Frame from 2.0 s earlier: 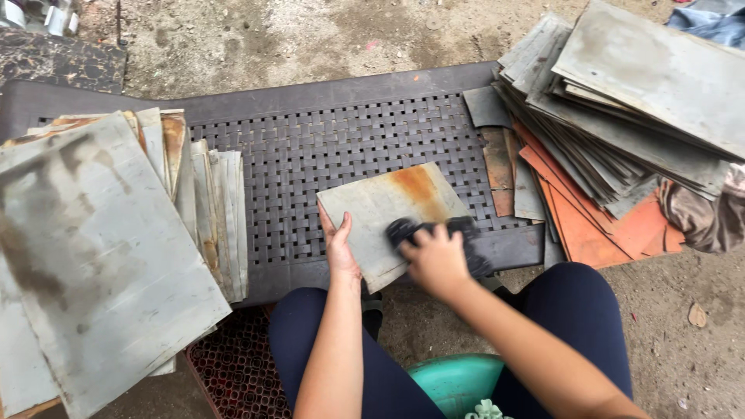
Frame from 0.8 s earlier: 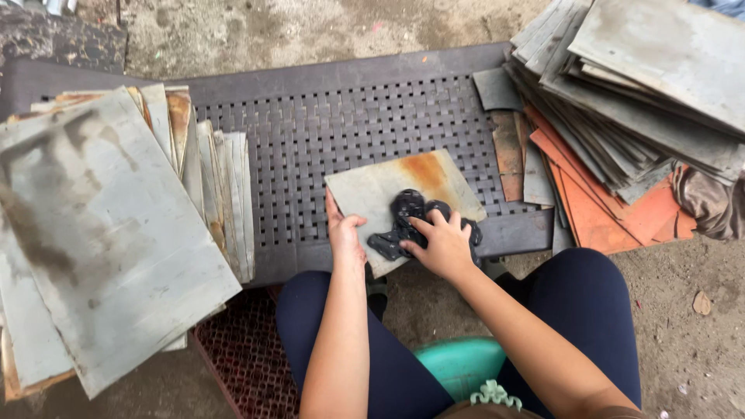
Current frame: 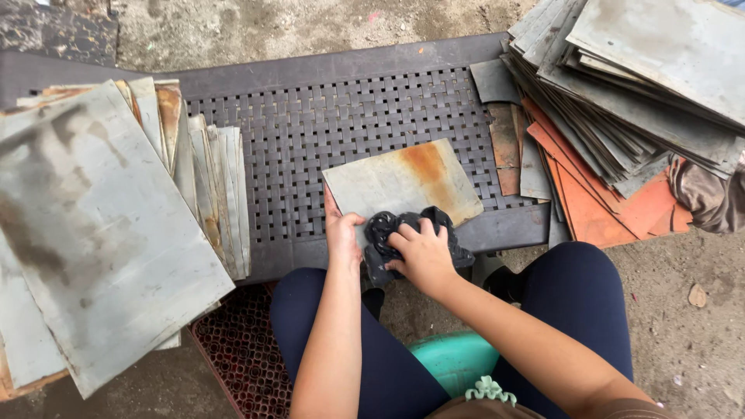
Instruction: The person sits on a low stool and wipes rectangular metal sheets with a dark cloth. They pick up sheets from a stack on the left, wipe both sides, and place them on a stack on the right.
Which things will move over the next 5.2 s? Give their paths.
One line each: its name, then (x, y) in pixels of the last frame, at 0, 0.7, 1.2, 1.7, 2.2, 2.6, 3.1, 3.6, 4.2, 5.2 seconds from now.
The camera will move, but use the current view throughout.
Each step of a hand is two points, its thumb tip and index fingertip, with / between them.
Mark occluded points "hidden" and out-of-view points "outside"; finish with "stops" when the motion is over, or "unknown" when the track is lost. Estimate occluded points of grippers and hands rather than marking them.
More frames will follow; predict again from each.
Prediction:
dark wiping cloth: (410, 239) (397, 198) (432, 172) (413, 174) (490, 194) (405, 239) (487, 215) (505, 208) (431, 194) (390, 183)
gray metal sheet with orange rust stain: (399, 198) (401, 209) (398, 220) (399, 212) stops
left hand: (359, 218)/(330, 176) (359, 231)/(329, 187) (358, 241)/(330, 203) (357, 239)/(329, 198) (349, 239)/(320, 201) (351, 221)/(361, 215) (344, 208)/(362, 207) (355, 214)/(317, 202) (373, 230)/(322, 198) (339, 211)/(318, 197)
right hand: (391, 270)/(395, 246) (368, 209)/(380, 191) (399, 166)/(415, 155) (384, 173)/(397, 164) (459, 183)/(471, 182) (373, 261)/(386, 254) (459, 210)/(469, 204) (472, 192)/(481, 192) (396, 193)/(403, 190) (357, 205)/(367, 195)

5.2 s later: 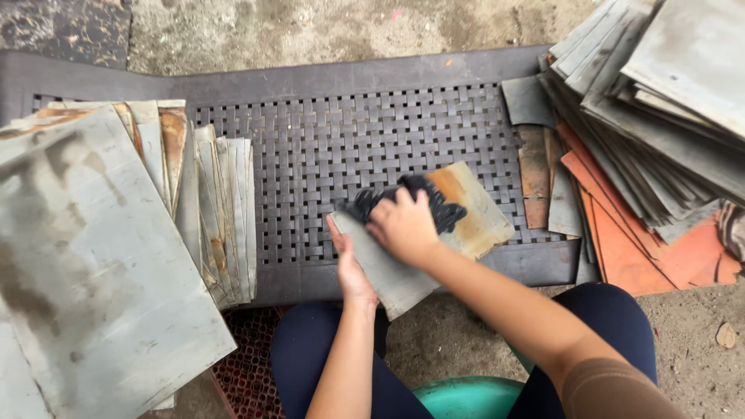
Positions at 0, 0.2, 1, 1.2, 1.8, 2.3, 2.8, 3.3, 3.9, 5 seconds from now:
dark wiping cloth: (407, 206) (413, 243) (594, 162) (514, 267) (532, 238) (466, 217) (385, 253) (477, 235) (500, 256) (453, 231)
gray metal sheet with orange rust stain: (417, 236) (418, 236) (511, 185) (489, 201) (383, 216) (401, 249) (419, 242) (405, 246) (408, 237) (402, 242)
left hand: (352, 235)/(331, 216) (327, 231)/(331, 207) (360, 222)/(363, 226) (375, 221)/(369, 218) (340, 241)/(331, 221) (343, 247)/(337, 233) (357, 245)/(357, 230) (348, 242)/(343, 225) (349, 239)/(344, 222) (368, 271)/(349, 231)
right hand: (372, 228)/(382, 216) (382, 279)/(390, 264) (528, 203)/(559, 191) (565, 212)/(570, 192) (600, 216)/(559, 200) (479, 175)/(472, 173) (384, 290)/(377, 255) (464, 255)/(461, 225) (492, 269)/(486, 256) (442, 248)/(431, 221)

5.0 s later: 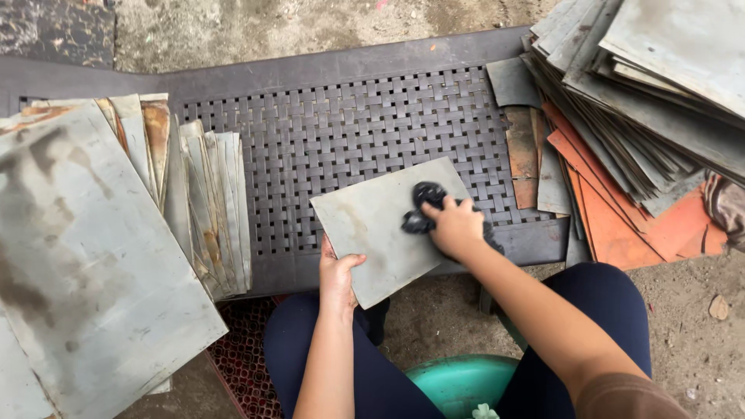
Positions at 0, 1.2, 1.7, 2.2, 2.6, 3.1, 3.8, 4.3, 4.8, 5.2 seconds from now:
dark wiping cloth: (443, 215) (449, 177) (493, 198) (422, 252) (389, 188) (447, 254) (445, 253) (473, 248) (446, 264) (464, 216)
gray metal sheet with orange rust stain: (393, 228) (406, 231) (420, 233) (425, 226) (421, 214) (409, 210) (407, 214) stops
left hand: (361, 258)/(340, 219) (378, 257)/(349, 226) (379, 256)/(354, 218) (343, 215)/(351, 196) (329, 215)/(357, 193) (306, 222)/(332, 185) (359, 222)/(329, 198) (326, 220)/(321, 202) (350, 222)/(337, 202) (356, 227)/(344, 210)
right hand: (433, 233)/(422, 207) (442, 186)/(428, 166) (476, 207)/(480, 181) (413, 285)/(391, 252) (374, 213)/(354, 182) (444, 286)/(425, 251) (444, 281)/(441, 242) (456, 268)/(450, 234) (442, 290)/(430, 252) (452, 240)/(442, 203)

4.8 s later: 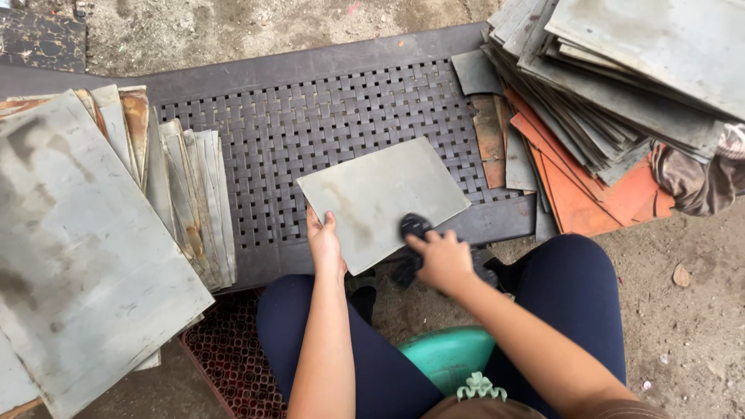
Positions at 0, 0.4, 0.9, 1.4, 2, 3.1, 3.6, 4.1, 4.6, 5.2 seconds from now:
dark wiping cloth: (425, 249) (438, 201) (446, 168) (472, 183) (461, 211) (452, 216) (444, 211) (447, 207) (485, 211) (364, 228)
gray metal sheet with orange rust stain: (382, 203) (380, 203) (382, 202) (340, 178) (53, 251) (22, 243) stops
gray metal sheet with brown smudges: (652, 44) (652, 44) (652, 44) (652, 44) (652, 44) (652, 44) (661, 38) (634, 43) (411, 136) (379, 198)
left hand: (331, 214)/(316, 197) (336, 219)/(324, 204) (344, 239)/(330, 226) (296, 228)/(284, 216) (88, 342)/(73, 334) (205, 187)/(161, 149) (529, 21)/(506, 6) (489, 60)/(482, 55) (356, 179)/(356, 168) (343, 231)/(344, 221)
right hand: (423, 273)/(409, 238) (428, 224)/(417, 190) (425, 174)/(422, 156) (478, 166)/(485, 141) (474, 190)/(477, 166) (460, 196)/(467, 175) (455, 196)/(459, 174) (460, 189)/(466, 169) (508, 185)/(515, 168) (356, 247)/(341, 221)

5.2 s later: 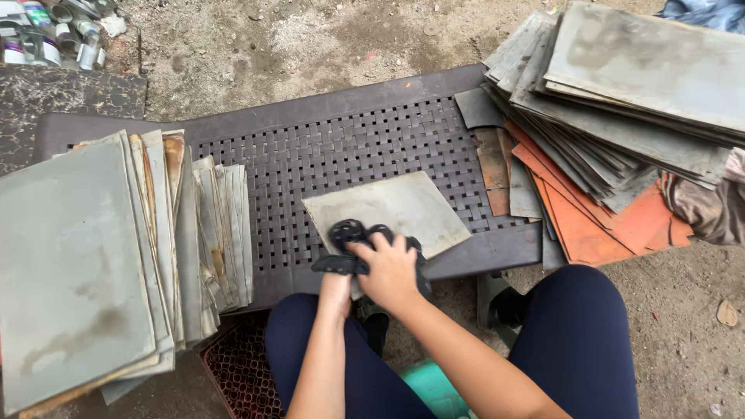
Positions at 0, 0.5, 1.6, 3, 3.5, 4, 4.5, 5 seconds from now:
dark wiping cloth: (372, 254) (470, 228) (365, 235) (445, 200) (450, 201) (435, 267) (475, 255) (361, 219)
gray metal sheet with brown smudges: (387, 226) (379, 236) (398, 252) (395, 254) (398, 254) (390, 238) (386, 235) (403, 229)
left hand: (355, 258)/(357, 248) (335, 253)/(312, 235) (353, 284)/(326, 259) (355, 284)/(320, 259) (357, 284)/(320, 260) (353, 268)/(318, 248) (351, 261)/(316, 240) (308, 253)/(329, 228)
right hand: (364, 272)/(351, 247) (460, 232)/(455, 218) (356, 249)/(343, 232) (433, 201)/(429, 189) (437, 200)/(430, 188) (425, 292)/(412, 260) (461, 263)/(454, 239) (352, 238)/(326, 214)

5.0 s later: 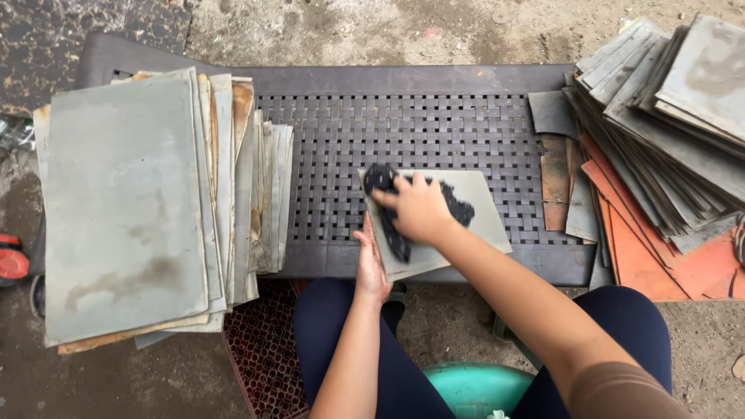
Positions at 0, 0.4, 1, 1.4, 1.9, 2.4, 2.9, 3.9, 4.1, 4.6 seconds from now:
dark wiping cloth: (410, 206) (426, 247) (410, 187) (408, 189) (416, 188) (495, 201) (439, 255) (477, 246) (453, 244) (460, 253)
gray metal sheet with brown smudges: (435, 221) (429, 212) (433, 214) (436, 212) (445, 216) (435, 218) (438, 213) (521, 173) (503, 195) (466, 204)
left hand: (350, 231)/(371, 208) (345, 232)/(373, 207) (401, 251)/(375, 207) (406, 251)/(378, 208) (407, 251)/(382, 210) (401, 247)/(378, 214) (397, 240)/(367, 206) (408, 242)/(398, 248) (417, 247)/(440, 239) (405, 230)/(427, 222)
right hand: (396, 224)/(374, 193) (428, 286)/(393, 259) (398, 196)/(376, 170) (398, 203)/(376, 175) (403, 199)/(384, 172) (478, 197)/(471, 179) (413, 288)/(404, 254) (485, 222)/(495, 216) (471, 235)/(463, 231) (473, 241)/(465, 231)

